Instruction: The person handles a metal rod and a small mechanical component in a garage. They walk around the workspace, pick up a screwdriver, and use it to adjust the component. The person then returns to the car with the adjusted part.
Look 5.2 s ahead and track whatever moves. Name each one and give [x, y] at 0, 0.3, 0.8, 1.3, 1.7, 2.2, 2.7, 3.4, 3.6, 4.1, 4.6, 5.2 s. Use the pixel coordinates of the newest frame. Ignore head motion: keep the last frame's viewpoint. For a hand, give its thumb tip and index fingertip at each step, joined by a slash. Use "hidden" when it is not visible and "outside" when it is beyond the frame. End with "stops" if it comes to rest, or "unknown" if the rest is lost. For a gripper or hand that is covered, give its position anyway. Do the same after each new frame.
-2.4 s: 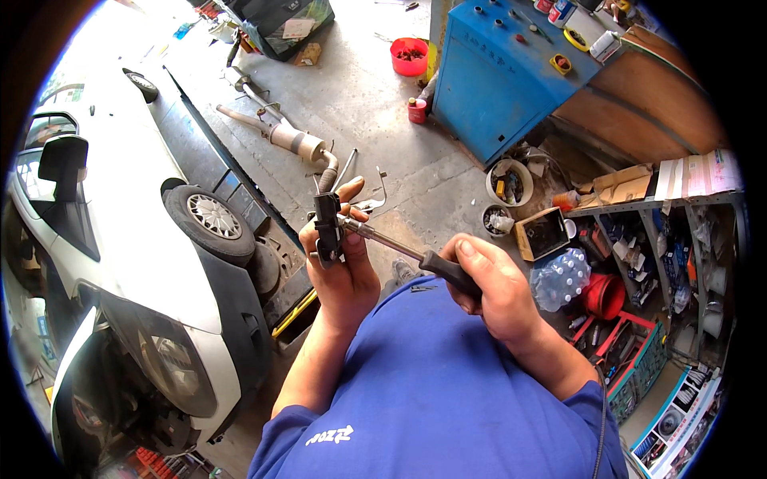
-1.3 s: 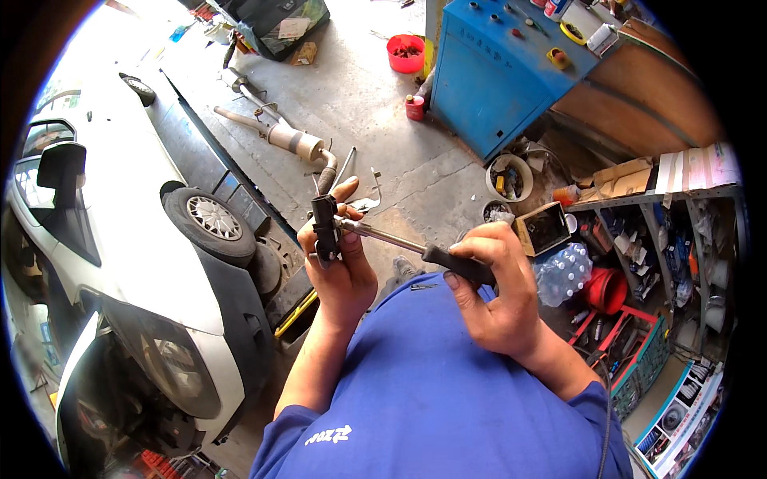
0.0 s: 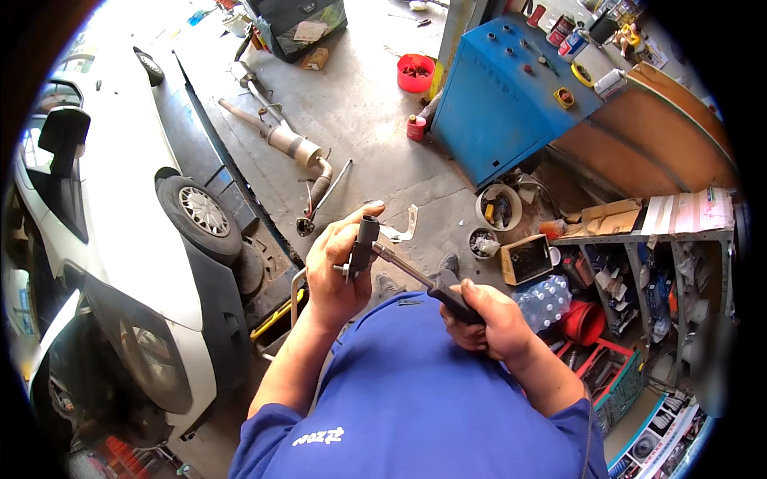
black sensor on bracket with long bent metal pipe: [362, 247] [369, 241] [382, 249] [379, 256] [382, 265] [395, 275] [381, 279] [372, 274] [370, 261] [362, 255] [366, 228] [368, 208]
black-handled socket screwdriver: [431, 285] [437, 280] [444, 285] [444, 287] [446, 283] [444, 315] [433, 308] [426, 303] [425, 302] [431, 291] [441, 287] [441, 302]
left hand: [371, 243]/[366, 226] [372, 240]/[365, 220] [378, 240]/[374, 225] [376, 244]/[373, 230] [376, 246]/[374, 236] [392, 257]/[388, 252] [379, 260]/[383, 248] [379, 267]/[383, 244] [382, 256]/[381, 238] [379, 264]/[372, 239] [379, 234]/[387, 220] [377, 220]/[368, 210]
right hand: [457, 297]/[450, 287] [463, 296]/[446, 306] [454, 297]/[448, 304] [444, 301]/[448, 289] [436, 292]/[447, 265] [459, 295]/[447, 342] [433, 307]/[430, 328] [429, 316]/[431, 326] [437, 299]/[432, 338] [434, 306]/[436, 299] [440, 302]/[439, 278] [445, 317]/[430, 313]

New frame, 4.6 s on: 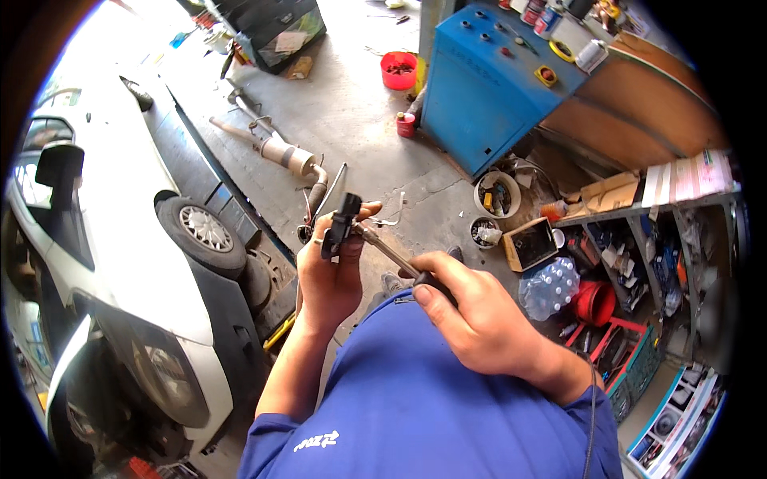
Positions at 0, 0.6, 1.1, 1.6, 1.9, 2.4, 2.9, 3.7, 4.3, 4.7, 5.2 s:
black sensor on bracket with long bent metal pipe: [342, 226] [345, 207] [425, 283] [450, 306] [454, 308] [445, 302] [446, 310] [433, 304] [440, 278] [484, 221] [575, 231]
black-handled socket screwdriver: [417, 275] [425, 292] [477, 250] [466, 266] [478, 269] [479, 267] [489, 286] [473, 279] [478, 276] [536, 238] [609, 221]
left hand: [354, 231]/[363, 216] [354, 217]/[346, 209] [409, 292]/[434, 266] [444, 323]/[461, 294] [450, 328]/[467, 275] [437, 316]/[445, 283] [435, 331]/[449, 286] [420, 317]/[442, 282] [429, 285]/[447, 258] [484, 232]/[467, 218] [273, 231]/[290, 218]
right hand: [415, 290]/[416, 267] [428, 306]/[416, 304] [468, 281]/[452, 240] [446, 323]/[438, 250] [454, 328]/[446, 258] [467, 317]/[461, 264] [462, 317]/[464, 301] [450, 301]/[452, 290] [486, 339]/[468, 272] [522, 230]/[510, 227] [606, 212]/[596, 215]

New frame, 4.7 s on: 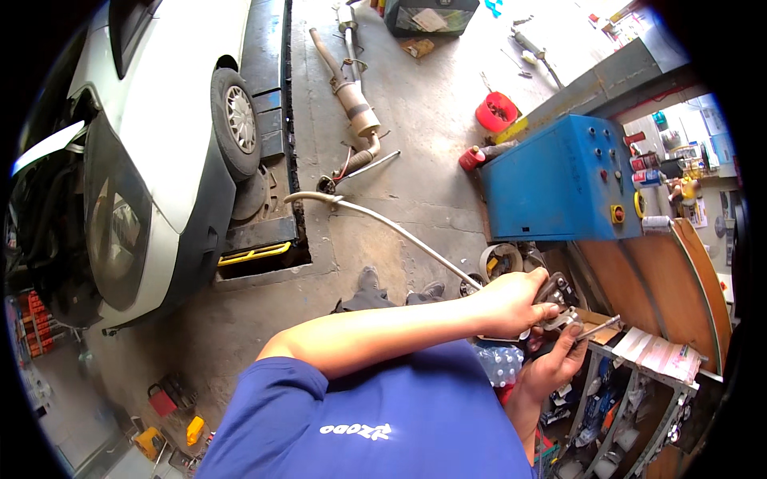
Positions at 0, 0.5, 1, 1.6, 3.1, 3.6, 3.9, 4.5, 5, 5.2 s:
black sensor on bracket with long bent metal pipe: [554, 302] [575, 342] [529, 363] [539, 367] [547, 370] [579, 330] [571, 304] [489, 249] [483, 253] [494, 274]
black-handled socket screwdriver: [581, 336] [603, 351] [560, 360] [559, 354] [560, 360] [599, 354] [568, 342] [528, 319] [510, 312] [516, 332]
left hand: [553, 310]/[540, 290] [364, 176]/[380, 175] [488, 282]/[491, 286] [524, 432]/[544, 433] [533, 386]/[515, 382] [333, 187]/[353, 191] [507, 266]/[511, 250] [494, 265]/[503, 253] [477, 267]/[489, 257] [487, 287]/[502, 271]
right hand: [577, 326]/[566, 317] [605, 343]/[596, 341] [560, 349]/[553, 348] [560, 346]/[552, 344] [563, 350]/[555, 346] [600, 337]/[593, 340] [548, 315]/[569, 325] [528, 334]/[531, 315] [503, 330]/[517, 305] [508, 345]/[523, 327]

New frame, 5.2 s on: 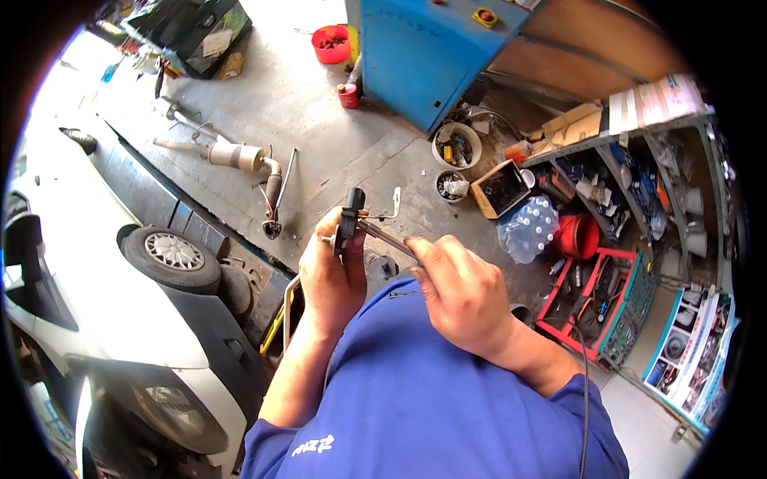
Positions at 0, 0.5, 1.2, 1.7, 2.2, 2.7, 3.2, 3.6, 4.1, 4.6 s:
black sensor on bracket with long bent metal pipe: [350, 220] [518, 279] [594, 349] [619, 255] [622, 258] [637, 279] [622, 308] [513, 413] [404, 471] outside
black-handled socket screwdriver: [415, 255] [550, 322] [593, 382] [610, 340] [605, 333] hidden hidden hidden hidden hidden
left hand: [359, 235]/[352, 211] [517, 287]/[524, 266] [589, 350]/[600, 344] [621, 263]/[614, 256] [626, 261]/[616, 263] [640, 284]/[633, 280] [624, 312]/[618, 310] [517, 417]/[480, 437] [405, 472]/[392, 462] outside
right hand: [420, 272]/[416, 244] [547, 333]/[554, 325] [593, 388]/[586, 389] [612, 341]/[608, 334] [613, 335]/[607, 334] [623, 314]/[623, 315] [626, 303]/[617, 302] [519, 394]/[508, 391] [416, 468]/[402, 466] outside

